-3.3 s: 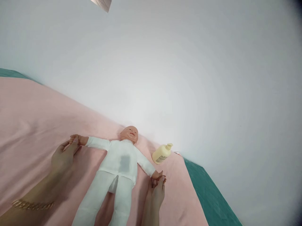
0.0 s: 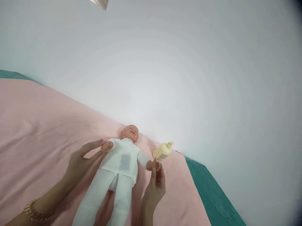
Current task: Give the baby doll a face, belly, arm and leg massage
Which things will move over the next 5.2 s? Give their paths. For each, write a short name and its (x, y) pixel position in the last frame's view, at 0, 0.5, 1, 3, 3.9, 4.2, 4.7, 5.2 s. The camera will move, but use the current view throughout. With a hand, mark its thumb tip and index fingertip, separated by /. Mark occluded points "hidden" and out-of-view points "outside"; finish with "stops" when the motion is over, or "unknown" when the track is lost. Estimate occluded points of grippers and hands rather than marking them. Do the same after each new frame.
right hand: (155, 169)/(157, 164) (161, 174)/(157, 173) (156, 169)/(157, 166) unknown

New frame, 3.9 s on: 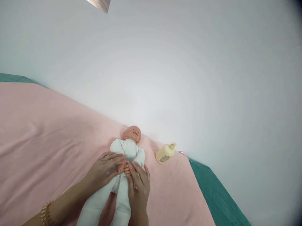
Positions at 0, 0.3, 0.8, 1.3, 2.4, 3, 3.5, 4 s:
left hand: (118, 166)/(126, 161) (112, 156)/(111, 146) unknown
right hand: (132, 174)/(129, 167) (146, 172)/(148, 165) (164, 175)/(163, 173) (160, 170)/(162, 168) (152, 169)/(156, 165) unknown

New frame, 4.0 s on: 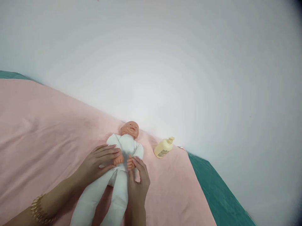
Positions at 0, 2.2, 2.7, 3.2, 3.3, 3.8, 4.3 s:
left hand: (114, 161)/(119, 154) (107, 120)/(107, 118) unknown
right hand: (132, 168)/(132, 161) (163, 147)/(162, 143) (145, 132)/(143, 136) (150, 131)/(147, 134) (155, 136)/(156, 134) (147, 181)/(153, 174) (151, 180)/(154, 174)

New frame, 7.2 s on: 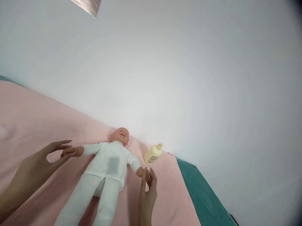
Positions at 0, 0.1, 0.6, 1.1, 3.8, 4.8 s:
left hand: (74, 146)/(69, 143) (82, 136)/(78, 133) (106, 123)/(104, 125) (106, 125)/(105, 128) unknown
right hand: (144, 175)/(149, 169) (149, 164)/(151, 159) (143, 139)/(144, 137) (135, 140)/(134, 140) (136, 140)/(133, 142) (142, 178)/(146, 174)

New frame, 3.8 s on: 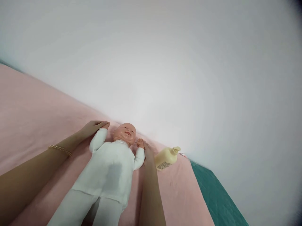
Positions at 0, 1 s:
right hand: (144, 140)/(140, 142) (152, 198)/(157, 188)

